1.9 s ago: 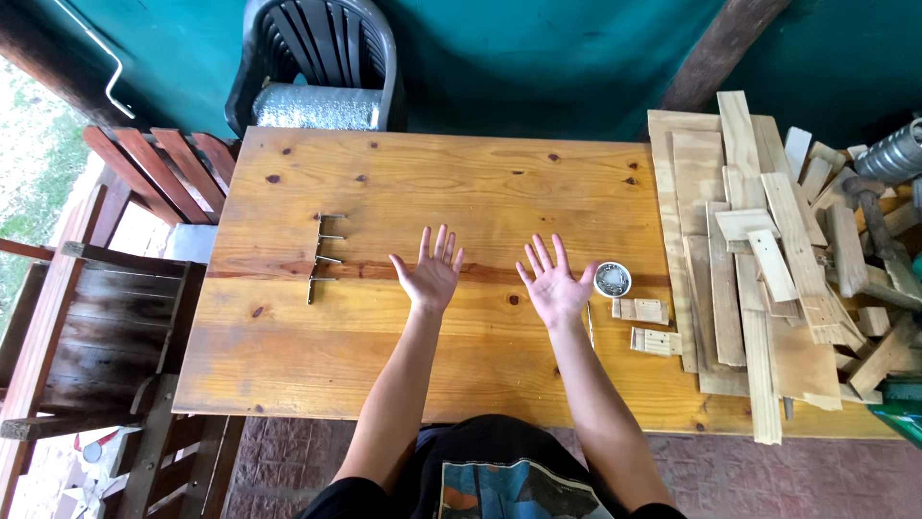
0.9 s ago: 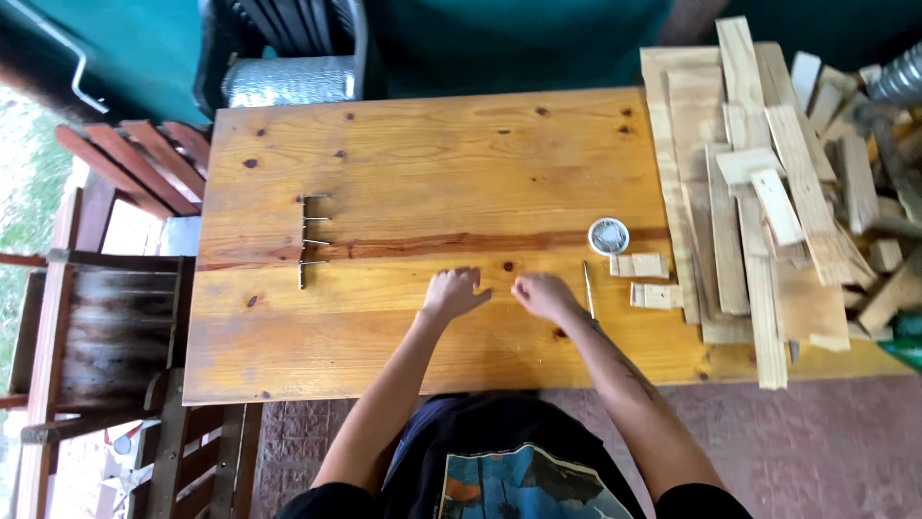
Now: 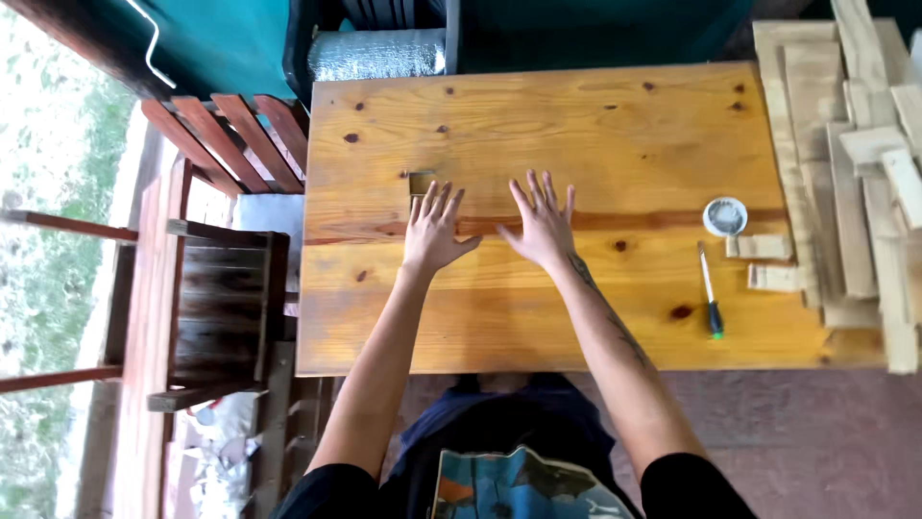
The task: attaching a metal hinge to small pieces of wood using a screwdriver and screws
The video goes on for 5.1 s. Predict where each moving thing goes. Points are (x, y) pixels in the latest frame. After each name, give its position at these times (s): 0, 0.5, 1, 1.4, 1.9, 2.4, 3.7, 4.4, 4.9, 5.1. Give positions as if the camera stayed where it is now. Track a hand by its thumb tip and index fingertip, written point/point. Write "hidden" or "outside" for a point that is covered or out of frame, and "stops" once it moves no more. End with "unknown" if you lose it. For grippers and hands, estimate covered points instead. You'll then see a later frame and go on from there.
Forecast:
small square wood block: (777, 278) (777, 278) (777, 278) (777, 278) (777, 278) (769, 280) (574, 242) stops
L-shaped metal hinge bracket: (405, 244) (405, 244) (405, 244) (405, 244) (405, 244) (405, 244) (405, 244) (405, 244) (412, 244) (435, 236)
left hand: (480, 242)/(464, 190) (476, 254)/(463, 203) (604, 232)/(596, 182) (703, 229)/(694, 177) (717, 288)/(718, 268) (752, 292)/(767, 266) (565, 255)/(565, 225) (529, 245)/(521, 227) (420, 252)/(411, 256) (432, 246)/(432, 252)
right hand: (497, 231)/(510, 180) (490, 227)/(502, 208) (635, 216)/(647, 164) (727, 209)/(751, 148) (770, 287)/(780, 257) (770, 291)/(774, 275) (585, 253)/(584, 235) (585, 246)/(588, 228) (596, 258)/(597, 260) (590, 253)/(588, 252)

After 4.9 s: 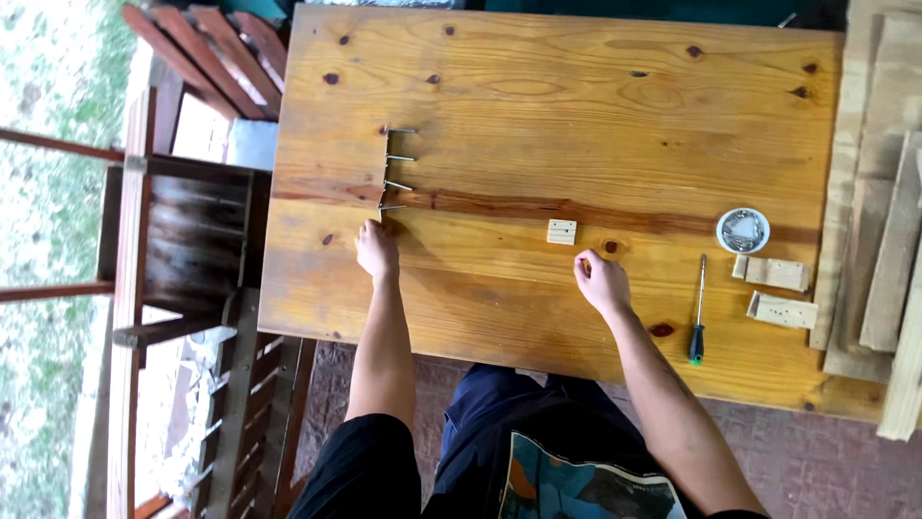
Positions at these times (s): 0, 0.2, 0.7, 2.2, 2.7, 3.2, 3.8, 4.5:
small square wood block: (562, 232) (562, 232) (562, 232) (559, 258) (562, 255) stops
L-shaped metal hinge bracket: (382, 213) (404, 210) (560, 227) (560, 248) (560, 246) stops
left hand: (389, 224)/(379, 227) (400, 222)/(399, 228) (542, 230)/(539, 237) (550, 252)/(553, 240) (551, 248)/(553, 236) (552, 248)/(552, 237) (554, 249)/(552, 235) (573, 276)/(564, 246)
right hand: (576, 261)/(578, 264) (570, 256)/(568, 254) (577, 239)/(572, 225) (570, 252)/(571, 244) stops

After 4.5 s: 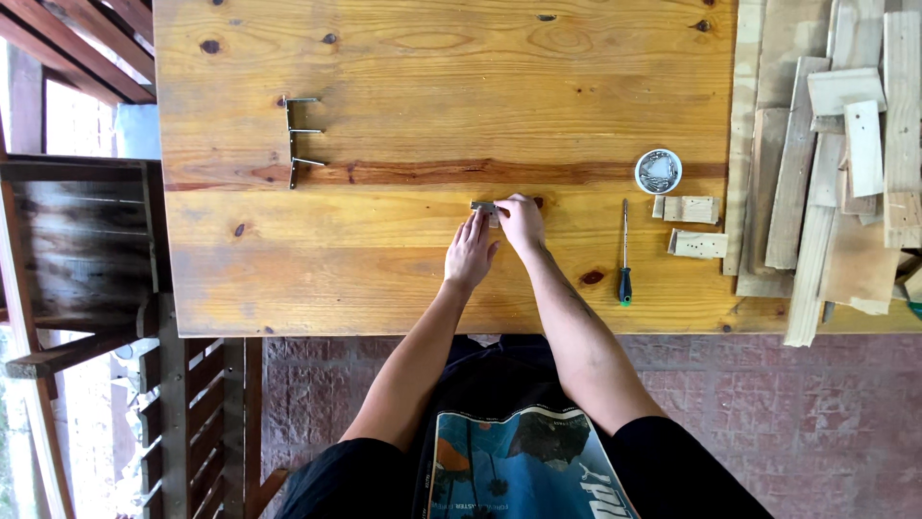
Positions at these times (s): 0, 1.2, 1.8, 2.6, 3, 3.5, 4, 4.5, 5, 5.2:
right hand: (497, 210)/(492, 202) (577, 227)/(580, 211) (637, 191)/(643, 176) (641, 195)/(655, 182) (640, 196)/(651, 179) (643, 190)/(660, 182) (641, 193)/(658, 186) (640, 179)/(667, 171) (523, 207)/(521, 202) (509, 207)/(508, 201)

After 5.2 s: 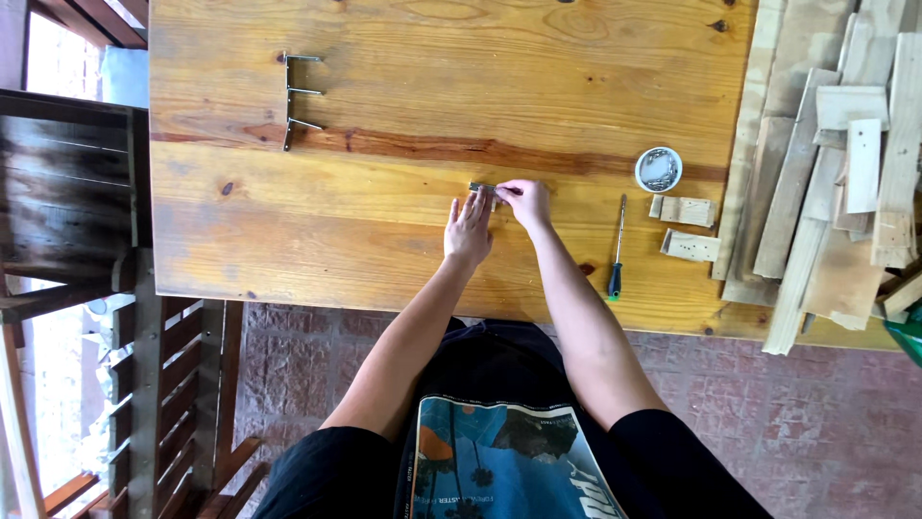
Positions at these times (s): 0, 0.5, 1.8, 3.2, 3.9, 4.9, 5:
small square wood block: (487, 199) (484, 198) (468, 195) (473, 178) (473, 176) stops
L-shaped metal hinge bracket: (483, 187) (480, 187) (461, 188) (467, 170) stops
screwdriver with black and green handle: (618, 249) (618, 249) (618, 249) (618, 249) (597, 229) (533, 189) (532, 187)
left hand: (489, 235)/(491, 192) (486, 234)/(490, 193) (481, 201)/(481, 191) (488, 181)/(486, 179) (484, 183)/(485, 179) (492, 176)/(489, 174) (489, 178)/(487, 183)
right hand: (496, 188)/(496, 182) (490, 189)/(490, 185) (484, 195)/(483, 195) (483, 232)/(490, 215) (595, 241)/(608, 235) (534, 193)/(532, 189) (537, 192)/(532, 189)

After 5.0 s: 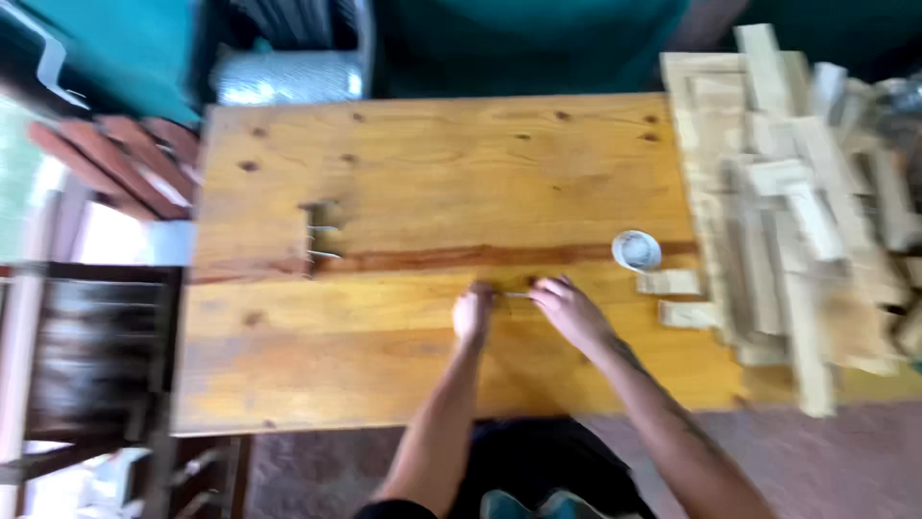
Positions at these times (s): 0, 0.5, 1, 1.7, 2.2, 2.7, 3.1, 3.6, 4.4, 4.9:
screwdriver with black and green handle: (529, 294) (513, 290) (510, 284) (503, 262) (505, 251) stops
left hand: (492, 295)/(491, 300) (497, 295)/(494, 293) (492, 296)/(493, 293) (492, 288)/(492, 288) (493, 282)/(493, 282) stops
right hand: (536, 300)/(531, 298) (526, 299)/(518, 295) (517, 286)/(521, 294) (509, 282)/(514, 284) (515, 275)/(515, 270) (507, 274)/(507, 262) (511, 276)/(516, 268) stops

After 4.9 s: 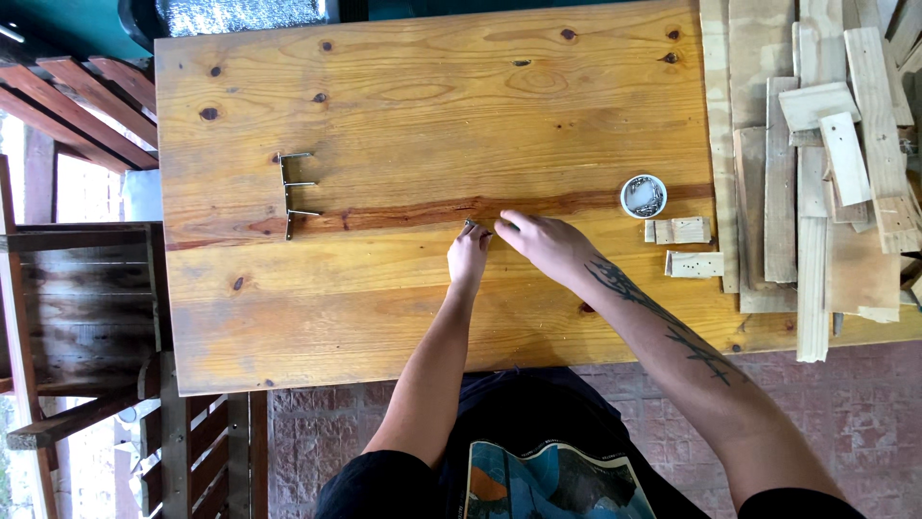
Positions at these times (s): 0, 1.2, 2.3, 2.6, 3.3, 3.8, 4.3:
small square wood block: (473, 231) (473, 231) (473, 233) (473, 232) (473, 231) (478, 237) (482, 252)
L-shaped metal hinge bracket: (468, 228) (468, 228) (468, 228) (467, 227) (468, 227) (481, 230) (489, 247)
screwdriver with black and green handle: (497, 231) (502, 233) (500, 233) (501, 229) (497, 230) (557, 239) (583, 275)
left hand: (489, 237)/(488, 234) (488, 236)/(488, 233) (489, 235)/(488, 233) (488, 235)/(488, 233) (490, 236)/(488, 235) (487, 247)/(489, 245) (487, 267)/(488, 255)
right hand: (514, 241)/(511, 230) (512, 246)/(511, 234) (506, 244)/(508, 230) (506, 240)/(510, 222) (507, 236)/(508, 221) (570, 256)/(580, 251) (582, 299)/(598, 296)

